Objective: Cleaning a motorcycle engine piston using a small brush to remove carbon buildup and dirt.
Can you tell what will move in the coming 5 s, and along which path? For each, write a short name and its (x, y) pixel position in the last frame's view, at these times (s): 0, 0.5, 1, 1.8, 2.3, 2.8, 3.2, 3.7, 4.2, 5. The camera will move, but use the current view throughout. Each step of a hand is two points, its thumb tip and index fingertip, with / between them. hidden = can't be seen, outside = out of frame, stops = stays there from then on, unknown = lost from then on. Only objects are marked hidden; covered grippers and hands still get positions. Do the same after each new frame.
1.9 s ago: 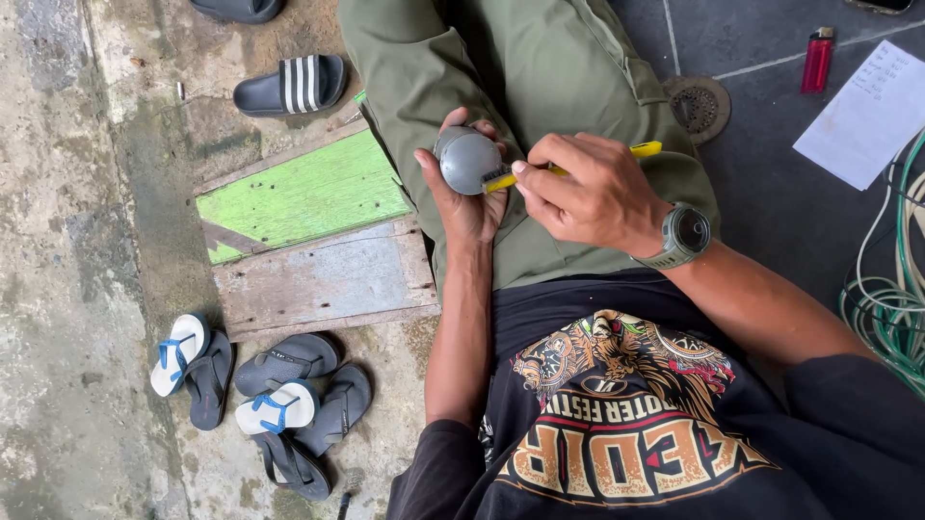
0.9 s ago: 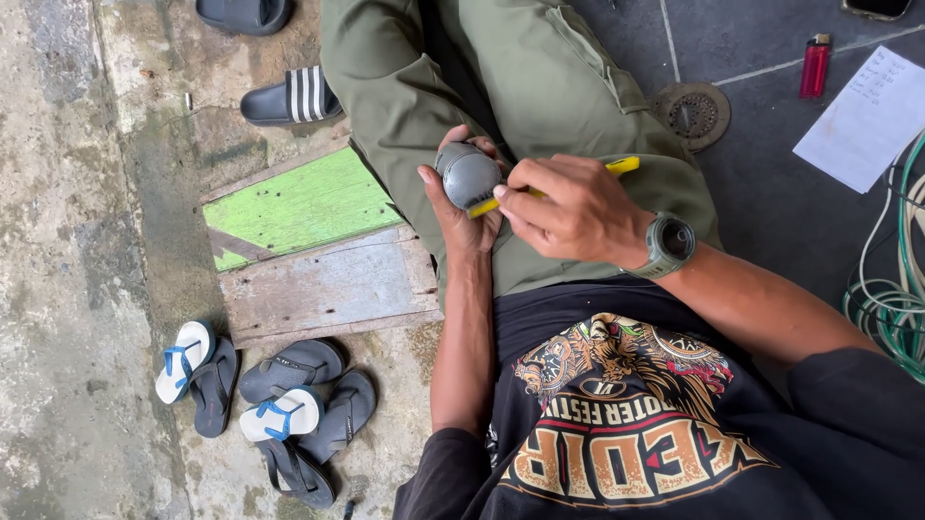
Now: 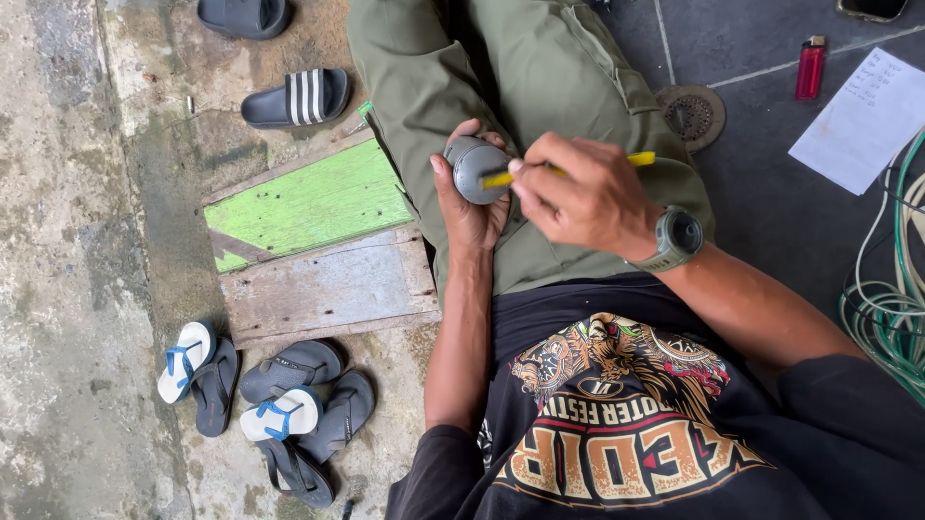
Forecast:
grey metal piston: (480, 170) (475, 175) (480, 171) (486, 169) (490, 166) (499, 168) (500, 166) (501, 168) (500, 165) (487, 169)
small yellow brush: (568, 169) (559, 170) (552, 185) (562, 180) (553, 185) (575, 162) (579, 162) (571, 166) (563, 174) (567, 175)
left hand: (432, 161)/(472, 124) (432, 164)/(467, 127) (435, 159)/(470, 125) (443, 156)/(478, 123) (453, 154)/(478, 122) (470, 152)/(492, 120) (473, 150)/(494, 119) (475, 151)/(492, 119) (463, 150)/(483, 118) (448, 154)/(474, 124)
right hand: (517, 176)/(525, 187) (511, 175)/(521, 185) (505, 186)/(515, 199) (511, 181)/(523, 196) (504, 185)/(515, 197) (526, 158)/(534, 172) (530, 159)/(538, 172) (528, 160)/(533, 174) (519, 172)/(527, 186) (521, 173)/(530, 187)

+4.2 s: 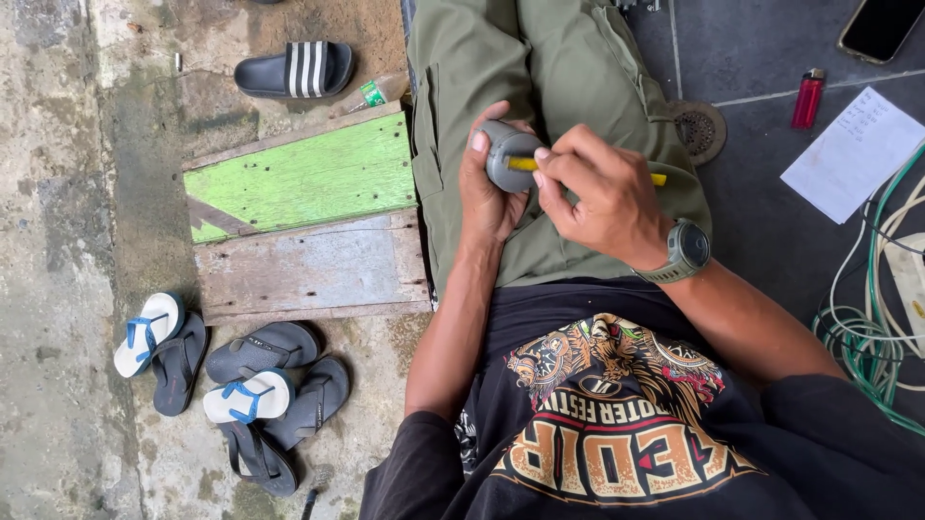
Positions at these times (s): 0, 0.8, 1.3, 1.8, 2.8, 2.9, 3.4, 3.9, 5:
grey metal piston: (513, 157) (500, 160) (482, 162) (489, 162) (494, 161) (496, 162) (490, 160) stops
left hand: (479, 138)/(500, 108) (463, 140)/(491, 113) (445, 143)/(476, 117) (451, 138)/(488, 114) (456, 137)/(490, 112) (460, 136)/(493, 111) (450, 139)/(487, 112) stops

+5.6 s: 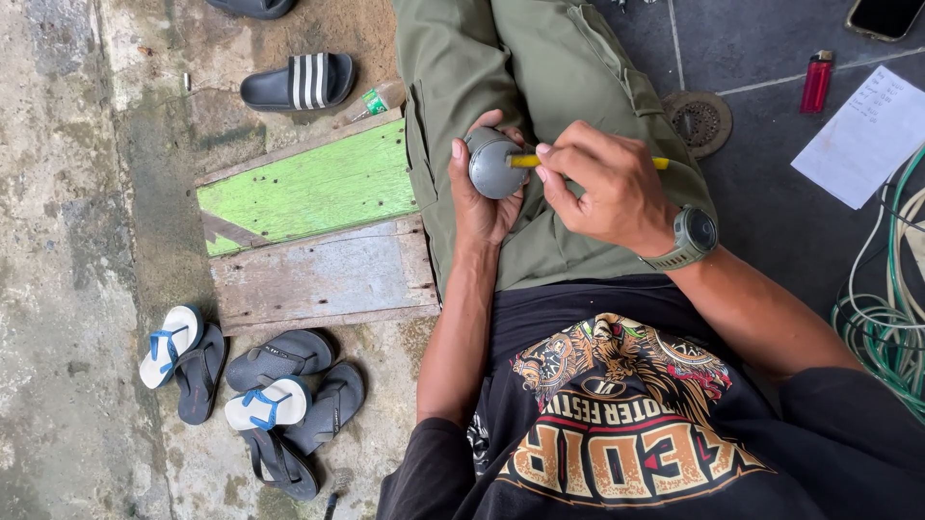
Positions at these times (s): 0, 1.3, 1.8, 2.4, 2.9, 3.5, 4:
grey metal piston: (496, 165) (493, 162) (496, 162) (503, 158) (507, 154) (512, 155) (503, 153)
small yellow brush: (587, 162) (585, 167) (589, 157) (597, 163) (602, 162) (605, 156) (600, 165)
left hand: (454, 142)/(495, 114) (451, 142)/(490, 116) (456, 142)/(496, 116) (460, 135)/(501, 111) (466, 132)/(505, 108) (468, 130)/(514, 107) (458, 130)/(504, 107)
right hand: (544, 161)/(546, 173) (538, 169)/(547, 183) (543, 156)/(549, 167) (554, 163)/(556, 175) (559, 160)/(563, 174) (565, 154)/(564, 161) (557, 163)/(559, 174)

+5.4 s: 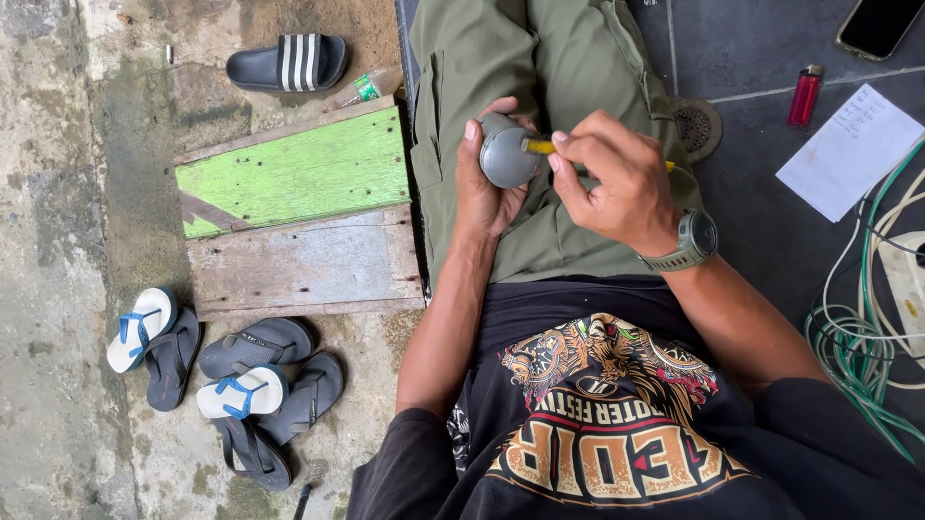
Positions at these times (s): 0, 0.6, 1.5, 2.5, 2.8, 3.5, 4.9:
small yellow brush: (598, 155) (594, 160) (593, 155) (584, 159) (579, 162) (581, 163) (588, 154)
right hand: (557, 149)/(552, 149) (550, 153)/(547, 154) (555, 148)/(550, 147) (541, 153)/(544, 152) (537, 157)/(533, 156) (538, 159)/(533, 158) (547, 146)/(543, 143)

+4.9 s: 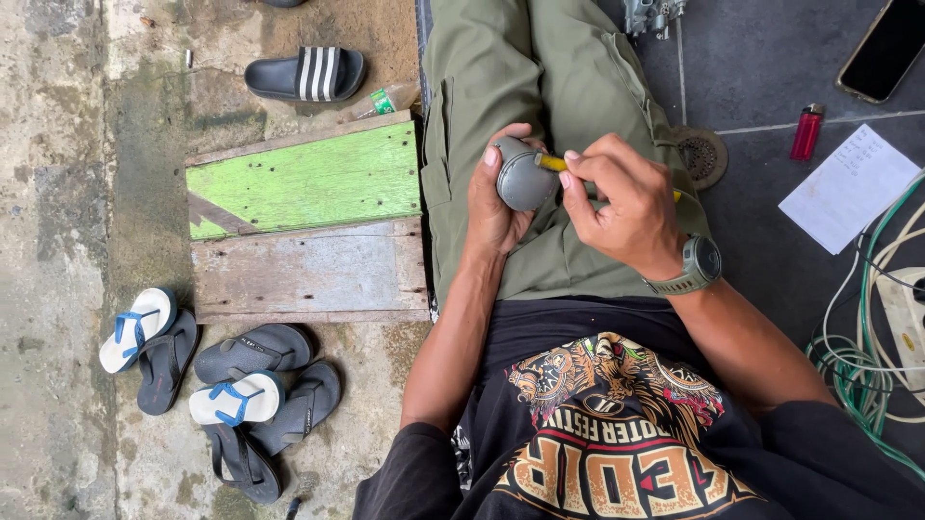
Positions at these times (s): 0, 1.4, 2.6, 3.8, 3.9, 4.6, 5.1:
small yellow brush: (608, 178) (605, 182) (602, 188) (602, 198) (600, 189) (598, 195) (599, 199)
right hand: (569, 168)/(565, 165) (564, 171)/(561, 171) (564, 171)/(560, 178) (563, 183)/(562, 189) (558, 175)/(556, 178) (552, 183)/(553, 187) (554, 187)/(554, 190)

